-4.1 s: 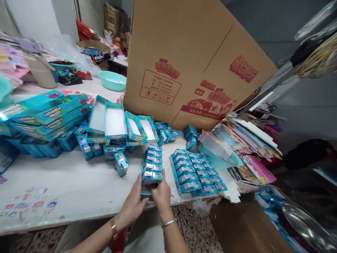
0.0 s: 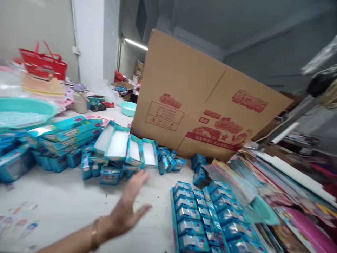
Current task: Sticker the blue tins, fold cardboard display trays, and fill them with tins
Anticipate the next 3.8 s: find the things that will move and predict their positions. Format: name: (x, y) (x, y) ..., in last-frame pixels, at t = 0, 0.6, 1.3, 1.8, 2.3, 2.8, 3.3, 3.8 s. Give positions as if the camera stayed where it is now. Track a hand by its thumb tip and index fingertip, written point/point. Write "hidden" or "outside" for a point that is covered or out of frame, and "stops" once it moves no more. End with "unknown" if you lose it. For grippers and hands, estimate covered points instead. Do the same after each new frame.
teal cardboard display tray: (150, 153) (147, 154) (141, 228) stops
teal cardboard display tray: (135, 152) (135, 152) (133, 153) (155, 150) (158, 155) stops
teal cardboard display tray: hidden (130, 146) (144, 151) (159, 149) (173, 153) (175, 157) stops
teal cardboard display tray: (118, 144) (115, 138) (114, 134) (115, 139) stops
teal cardboard display tray: (104, 138) (99, 135) (103, 130) (104, 133) stops
row of four blue tins: hidden hidden (118, 168) (118, 168) (118, 168) (118, 168) (121, 168) (111, 179)
left hand: (147, 202)/(148, 176) (110, 153)/(113, 153) (100, 151)/(108, 138) (97, 169)/(102, 153) (105, 185)/(94, 170) (121, 180)/(93, 174) (116, 180)/(109, 167) (95, 187)/(85, 175)
right hand: (204, 225)/(211, 214) (124, 178)/(124, 175) (132, 173)/(134, 162) (157, 167)/(158, 164) (170, 168)/(171, 166) (136, 166)/(140, 162) (142, 158)/(133, 158) (138, 165)/(132, 168)

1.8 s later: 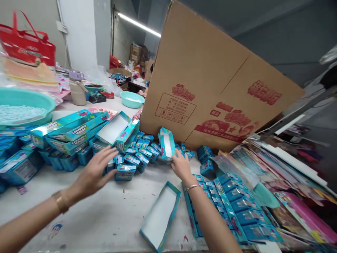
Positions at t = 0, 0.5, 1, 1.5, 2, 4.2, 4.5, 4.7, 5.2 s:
teal cardboard display tray: (161, 216) (161, 216) (161, 216) (161, 216) (161, 216) (161, 216) (161, 216) (161, 216) (164, 223)
teal cardboard display tray: (171, 143) (185, 147) (185, 150) stops
row of four blue tins: (133, 164) (133, 164) (133, 164) (136, 164) (128, 175) (172, 190) (172, 190) (172, 191) (174, 193)
left hand: (117, 169)/(120, 151) (124, 183)/(110, 169) (137, 176)/(109, 172) (133, 176)/(123, 163) (115, 185)/(101, 173) (170, 212)/(168, 175) unknown
right hand: (172, 162)/(172, 158) (184, 162)/(185, 160) (152, 162)/(154, 157) (156, 153)/(146, 153) (153, 161)/(146, 163) (185, 186)/(178, 179) (183, 184)/(178, 178) (183, 186)/(181, 179) (178, 177)/(176, 171)

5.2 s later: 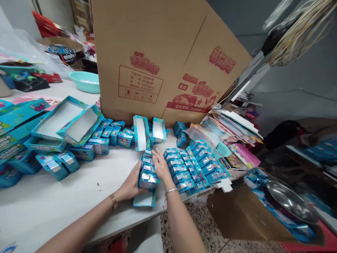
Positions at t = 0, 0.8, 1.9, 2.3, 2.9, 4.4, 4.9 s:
teal cardboard display tray: (145, 197) (146, 192) (141, 194) (141, 194) (141, 194) (197, 170) (184, 163)
teal cardboard display tray: (142, 133) (142, 133) (142, 133) (142, 133) (142, 133) (142, 133) (142, 144)
row of four blue tins: (149, 170) (144, 167) (135, 177) (145, 176) (149, 170) (187, 152) (189, 154)
pair of blue tins: (59, 164) (59, 164) (45, 167) (94, 199) (136, 198) (193, 169) (198, 173)
left hand: (147, 190)/(143, 160) (133, 204)/(137, 176) (60, 170)/(21, 168) (85, 212)/(76, 186) (142, 211)/(142, 186) unknown
right hand: (151, 156)/(150, 151) (148, 181)/(146, 166) (50, 227)/(61, 192) (144, 209)/(144, 191) (159, 198)/(159, 181) (214, 167)/(209, 161) (136, 165)/(143, 153)

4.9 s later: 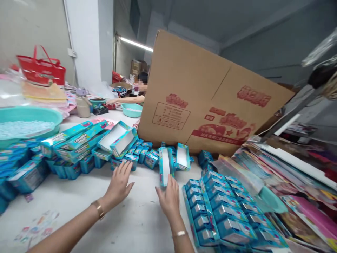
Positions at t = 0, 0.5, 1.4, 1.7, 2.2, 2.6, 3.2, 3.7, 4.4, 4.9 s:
teal cardboard display tray: (166, 167) (223, 162) (236, 190) stops
blue tin: (131, 161) (133, 173) (139, 198) stops
pair of blue tins: (152, 159) (152, 159) (152, 161) (155, 185) (153, 193) stops
blue tin: (119, 165) (119, 165) (119, 165) (119, 165) (116, 165) (112, 211) (103, 211) (103, 211) (129, 199) (129, 199)
blue tin: hidden hidden (28, 175) (28, 175) (28, 175) (28, 175) (33, 174) (37, 173) (118, 202) (118, 202)
left hand: (132, 179)/(134, 163) (130, 160)/(139, 155) (134, 197)/(143, 195) (128, 202)/(139, 181) (120, 168)/(116, 161) (114, 217)/(115, 194) (22, 178)/(22, 165) (28, 182)/(36, 168) (125, 208)/(110, 190) (128, 214)/(117, 181)
right hand: (160, 188)/(167, 177) (208, 183)/(210, 182) (151, 162)/(155, 155) (148, 185)/(157, 176) (143, 197)/(153, 183) (80, 186)/(84, 171) (65, 157)/(49, 142) (55, 165)/(54, 151) (172, 186)/(167, 178) (139, 207)/(130, 181)

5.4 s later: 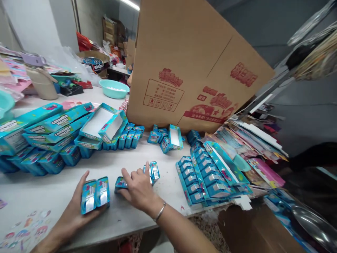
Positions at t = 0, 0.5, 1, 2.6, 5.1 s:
teal cardboard display tray: (175, 137) (175, 137) (175, 137) (174, 139) (88, 215)
blue tin: (122, 185) (144, 175) (145, 168) (145, 168) (60, 198)
blue tin: (103, 192) (129, 181) (129, 181) (129, 181) (70, 184)
blue tin: (89, 197) (118, 185) (119, 185) (119, 185) (67, 174)
blue tin: (165, 145) (165, 145) (166, 144) (148, 179) (148, 179)
left hand: (105, 201)/(90, 172) (129, 188)/(113, 166) (128, 195)/(105, 180) unknown
right hand: (119, 191)/(124, 172) (145, 175)/(148, 163) (165, 150)/(169, 150) (164, 165)/(160, 162) (92, 166)/(82, 163)

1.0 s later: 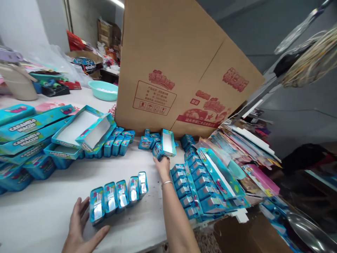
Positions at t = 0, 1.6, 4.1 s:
teal cardboard display tray: (168, 143) (164, 148) (51, 249)
blue tin: (122, 194) (122, 194) outside
blue tin: (110, 198) (110, 198) (28, 210)
blue tin: (97, 204) (97, 204) (24, 197)
blue tin: (158, 150) (131, 198) (131, 198)
right hand: (156, 157)/(161, 157) (152, 179)/(148, 175) (59, 185)/(50, 179)

